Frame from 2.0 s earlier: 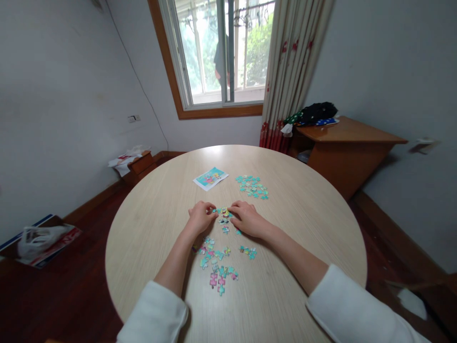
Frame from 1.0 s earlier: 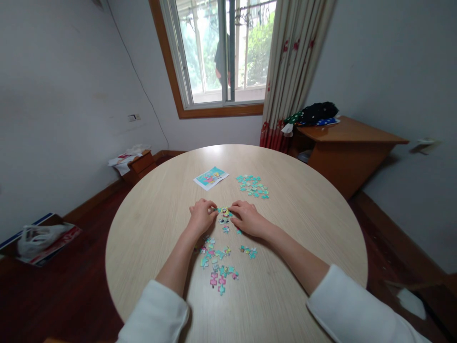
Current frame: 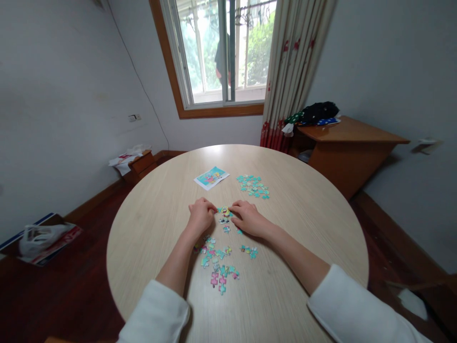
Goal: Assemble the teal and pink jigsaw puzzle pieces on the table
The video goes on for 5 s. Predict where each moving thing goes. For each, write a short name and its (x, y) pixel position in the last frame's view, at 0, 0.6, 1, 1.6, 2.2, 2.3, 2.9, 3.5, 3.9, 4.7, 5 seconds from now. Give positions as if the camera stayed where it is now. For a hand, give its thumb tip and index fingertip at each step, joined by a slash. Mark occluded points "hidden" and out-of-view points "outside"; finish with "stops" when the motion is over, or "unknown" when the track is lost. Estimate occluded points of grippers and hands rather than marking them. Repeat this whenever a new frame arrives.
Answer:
left hand: (210, 209)/(218, 211) (210, 208)/(218, 210) (206, 206)/(214, 207) (192, 201)/(191, 196) (185, 203)/(179, 196) (184, 203)/(178, 196) stops
right hand: (231, 218)/(227, 212) (232, 218)/(227, 212) (233, 213)/(227, 202) (247, 201)/(240, 197) (254, 196)/(248, 195) (261, 194)/(253, 193) (274, 191)/(267, 189) (257, 195)/(253, 191) stops

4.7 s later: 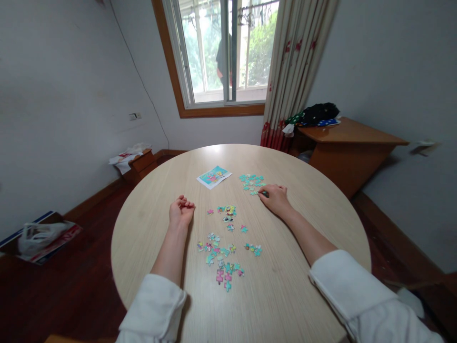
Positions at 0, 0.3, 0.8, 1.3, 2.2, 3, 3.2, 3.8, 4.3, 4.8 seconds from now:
teal and yellow puzzle piece: hidden hidden hidden (254, 192) (254, 192) (254, 192) (254, 192) (254, 193) (232, 206) (233, 211)
left hand: (187, 202)/(180, 197) (187, 203)/(180, 197) (187, 204)/(181, 197) (187, 203)/(180, 197) (187, 203)/(180, 196) (188, 201)/(181, 194) (189, 200)/(182, 194) (189, 199)/(182, 193) (192, 201)/(186, 193) (194, 202)/(188, 193)
right hand: (260, 194)/(258, 195) (259, 194)/(256, 193) (260, 193)/(257, 190) (259, 194)/(256, 191) (258, 194)/(257, 193) (259, 193)/(259, 193) (259, 193)/(259, 193) (256, 194)/(253, 195) (234, 207)/(231, 208) (235, 212)/(230, 213)

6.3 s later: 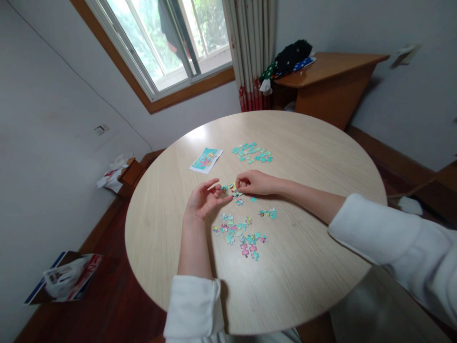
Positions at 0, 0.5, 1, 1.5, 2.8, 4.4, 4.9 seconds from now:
left hand: (214, 184)/(216, 181) (213, 184)/(215, 181) (213, 184)/(216, 181) (213, 184)/(215, 181) (196, 187)/(191, 186) unknown

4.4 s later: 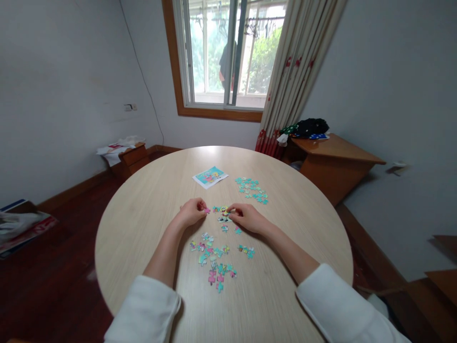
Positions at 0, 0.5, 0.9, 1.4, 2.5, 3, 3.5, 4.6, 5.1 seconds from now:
pink and blue puzzle piece: (202, 247) (202, 247) (202, 247) (202, 247) (202, 247) (202, 247) (201, 246) (201, 250) (207, 228)
right hand: (229, 216)/(226, 215) (229, 216)/(225, 215) (230, 216)/(225, 216) (230, 217)/(225, 216) (230, 216)/(225, 216) (217, 225)/(214, 227) (199, 249)/(198, 246) (204, 250)/(203, 250) (209, 233)/(202, 230)

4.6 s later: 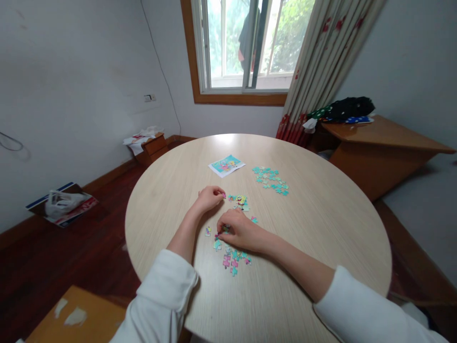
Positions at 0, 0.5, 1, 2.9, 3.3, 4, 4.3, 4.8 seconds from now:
pink and blue puzzle piece: (217, 235) (223, 215) (235, 206) (252, 196) (252, 194) (252, 191) stops
right hand: (220, 236)/(219, 235) (225, 219)/(218, 217) (234, 206)/(236, 205) (253, 193)/(252, 194) (254, 189)/(253, 190) (255, 189)/(252, 189) stops

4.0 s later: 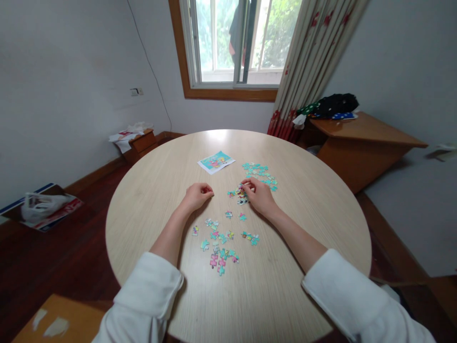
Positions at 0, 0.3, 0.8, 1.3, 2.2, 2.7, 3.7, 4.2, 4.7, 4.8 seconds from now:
pink puzzle piece: hidden hidden (212, 189) (212, 190) (221, 193) (225, 197) (217, 196) (219, 195) (224, 198) (225, 200)
pink and blue puzzle piece: (241, 188) (241, 185) (241, 186) (238, 189) (230, 194) (227, 197) (220, 197) (221, 196) (225, 198) (227, 200)
light blue patterned puzzle piece: (228, 214) (228, 214) (228, 214) (228, 214) (228, 214) (228, 214) (228, 214) (229, 214) (229, 202) (229, 201)
left hand: (213, 193)/(213, 195) (212, 190)/(212, 192) (214, 190)/(214, 187) (212, 193)/(215, 189) (222, 197)/(222, 189) (231, 201)/(230, 197) (214, 195)/(220, 195) (217, 192)/(220, 192) (229, 193)/(228, 193) (232, 195)/(230, 196)
right hand: (243, 186)/(240, 185) (243, 186)/(241, 184) (242, 187)/(239, 184) (240, 188)/(237, 185) (231, 196)/(231, 195) (229, 199)/(227, 197) (226, 217)/(227, 213) (226, 217)/(226, 214) (229, 202)/(225, 203) (230, 198)/(225, 198)

